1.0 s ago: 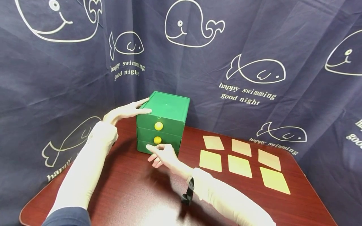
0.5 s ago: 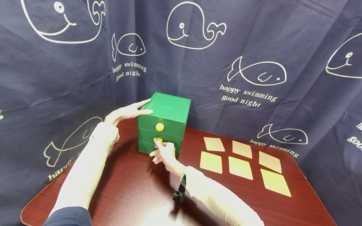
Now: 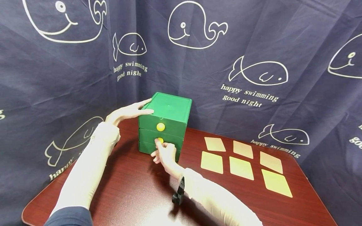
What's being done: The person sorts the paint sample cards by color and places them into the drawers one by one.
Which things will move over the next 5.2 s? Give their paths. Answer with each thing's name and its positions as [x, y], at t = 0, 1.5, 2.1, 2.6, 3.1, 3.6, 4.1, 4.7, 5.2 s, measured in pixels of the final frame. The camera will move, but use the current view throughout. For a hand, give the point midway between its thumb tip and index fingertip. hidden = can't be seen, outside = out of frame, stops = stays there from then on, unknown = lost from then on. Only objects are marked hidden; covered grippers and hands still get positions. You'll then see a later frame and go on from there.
green middle drawer with yellow knob: [161, 139] [154, 151] [152, 155] stops
right hand: [158, 144] [147, 168] [143, 175] [142, 181] [147, 192] [195, 167] [212, 160] stops

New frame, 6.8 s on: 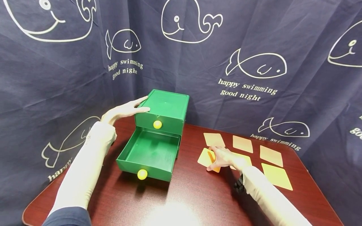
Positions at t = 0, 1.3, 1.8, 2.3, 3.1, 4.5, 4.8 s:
yellow paint sample card: [209, 159] [208, 159] [206, 158] [208, 159] [203, 154] [151, 149] [150, 150]
right hand: [212, 160] [214, 157] [208, 155] [211, 157] [207, 152] [155, 149] [153, 150]

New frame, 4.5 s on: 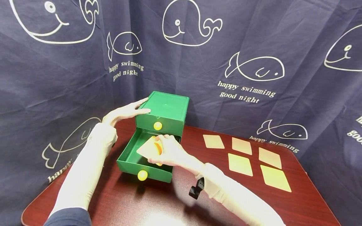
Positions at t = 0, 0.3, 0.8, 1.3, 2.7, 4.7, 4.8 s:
yellow paint sample card: [152, 150] [150, 151] [152, 158] stops
yellow paint sample card: [240, 164] [240, 164] [240, 164] [240, 164] [232, 159] [183, 149] [179, 149]
right hand: [155, 150] [154, 151] [176, 151] [229, 153] [236, 160] [184, 152] [180, 152]

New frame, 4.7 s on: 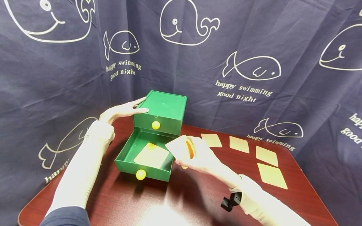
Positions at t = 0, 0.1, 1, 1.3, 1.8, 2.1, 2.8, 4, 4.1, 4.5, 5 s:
yellow paint sample card: [181, 149] [178, 148] [154, 148] [151, 149] [155, 156] stops
yellow paint sample card: [272, 176] [272, 176] [272, 176] [272, 176] [272, 176] [272, 176] [269, 174] [267, 172] [265, 170] [257, 163] [243, 157]
right hand: [182, 152] [179, 151] [158, 149] [155, 150] [175, 149] [210, 147] [269, 165] [273, 172] [271, 170] [261, 164] [248, 156]

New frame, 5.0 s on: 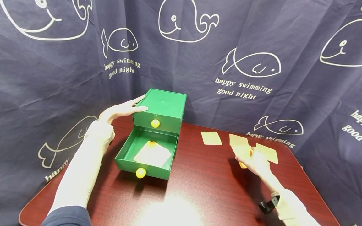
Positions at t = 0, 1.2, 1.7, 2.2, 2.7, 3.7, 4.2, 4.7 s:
yellow paint sample card: [243, 154] hidden [184, 148] [162, 145] [151, 150] stops

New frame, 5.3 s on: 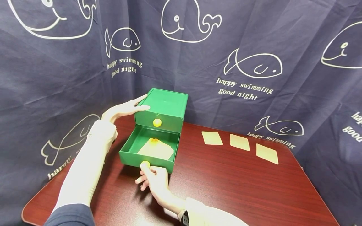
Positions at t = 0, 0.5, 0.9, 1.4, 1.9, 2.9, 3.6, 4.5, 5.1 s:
green middle drawer with yellow knob: [150, 151] [151, 149] [152, 147] [154, 144] [155, 142] [157, 138] [158, 135] stops
right hand: [143, 171] [145, 166] [147, 162] [148, 158] [151, 152] [154, 143] [155, 144] [156, 150] [155, 152]

